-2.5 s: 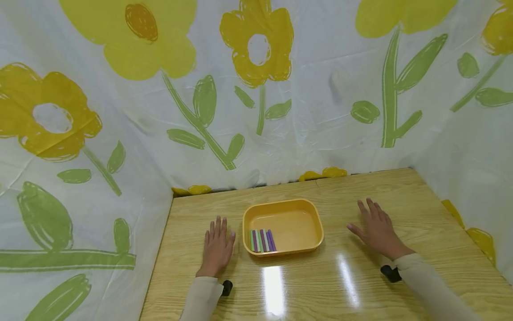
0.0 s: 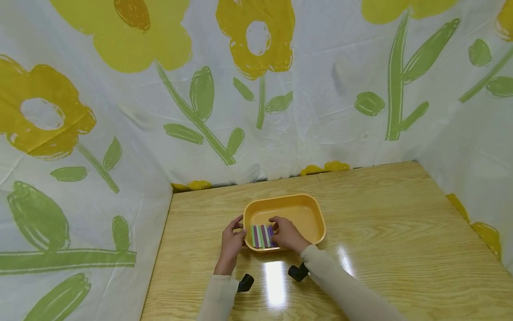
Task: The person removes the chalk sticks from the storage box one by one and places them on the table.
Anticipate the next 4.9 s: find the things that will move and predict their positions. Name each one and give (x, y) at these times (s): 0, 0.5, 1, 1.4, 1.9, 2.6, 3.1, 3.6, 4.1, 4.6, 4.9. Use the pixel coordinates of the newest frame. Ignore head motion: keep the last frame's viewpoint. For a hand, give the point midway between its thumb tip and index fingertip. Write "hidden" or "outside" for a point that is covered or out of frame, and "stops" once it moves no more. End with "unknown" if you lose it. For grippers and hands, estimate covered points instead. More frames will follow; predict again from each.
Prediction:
purple chalk stick: (273, 235) (273, 235) (276, 231) (283, 225) (312, 214) (343, 217) (345, 224) stops
right hand: (269, 231) (271, 235) (273, 232) (280, 221) (311, 208) (342, 212) (343, 217) (343, 217) (342, 214) (309, 213) (289, 219)

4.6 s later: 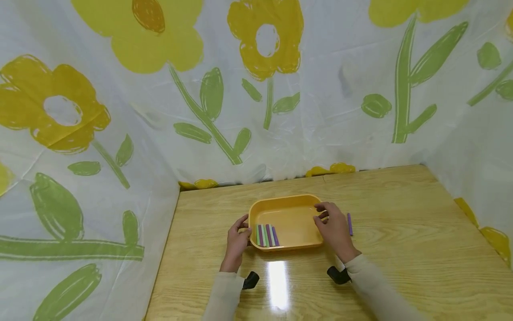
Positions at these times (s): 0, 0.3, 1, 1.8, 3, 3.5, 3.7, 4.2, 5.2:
purple chalk stick: (276, 236) (276, 236) (276, 236) (275, 235) (306, 215) (345, 211) (355, 214) (358, 221) (356, 222)
right hand: (314, 213) (294, 219) (276, 227) (273, 234) (305, 210) (345, 204) (354, 209) (357, 217) (353, 218)

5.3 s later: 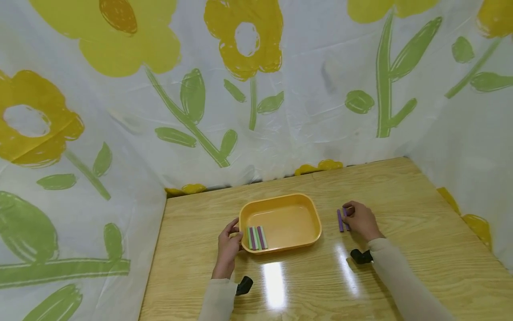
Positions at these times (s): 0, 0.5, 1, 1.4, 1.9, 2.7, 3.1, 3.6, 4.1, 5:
white chalk stick: (265, 237) (265, 237) (265, 237) (265, 237) (265, 237) (265, 237) (263, 236) (264, 235) (264, 235) (296, 212)
right hand: (343, 214) (343, 215) (345, 214) (327, 209) (284, 220) (261, 230) (259, 233) (260, 236) (262, 236) (296, 206)

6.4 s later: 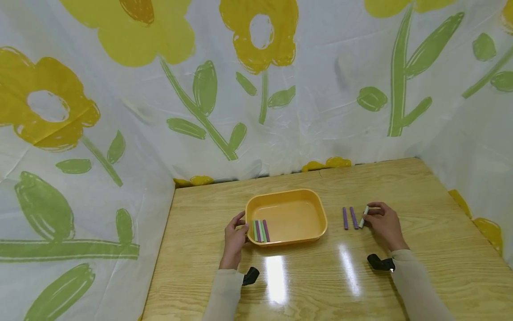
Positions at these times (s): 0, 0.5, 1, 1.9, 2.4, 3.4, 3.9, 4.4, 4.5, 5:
right hand: (365, 212) (363, 211) (362, 211) (356, 208) (324, 203) (270, 217) (261, 217) (264, 223) (263, 224) (262, 228)

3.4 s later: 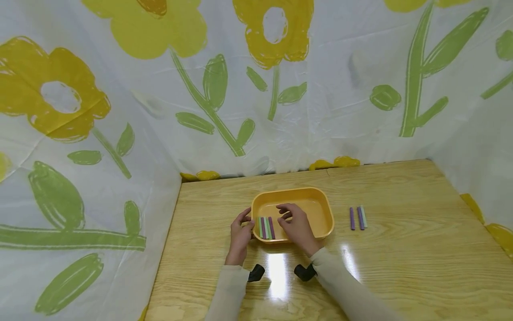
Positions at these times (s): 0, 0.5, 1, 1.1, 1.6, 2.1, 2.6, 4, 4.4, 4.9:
dark purple chalk stick: (272, 228) (272, 228) (272, 228) (272, 228) (272, 226) (273, 227) (275, 218) (373, 212) (373, 215) (371, 216)
right hand: (276, 215) (268, 215) (270, 220) (269, 222) (267, 226) (270, 226) (273, 213) (373, 205) (372, 210) (372, 211)

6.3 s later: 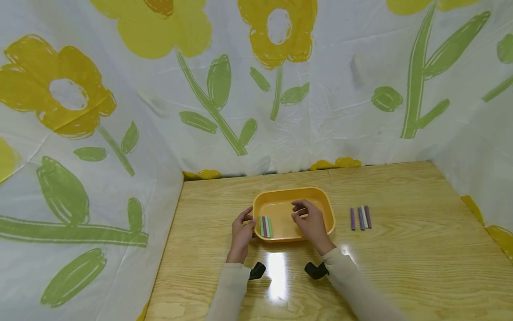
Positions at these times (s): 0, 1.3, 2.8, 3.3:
green chalk stick: (270, 228) (270, 228) (320, 212) (361, 211)
right hand: (291, 210) (267, 221) (319, 205) (361, 204)

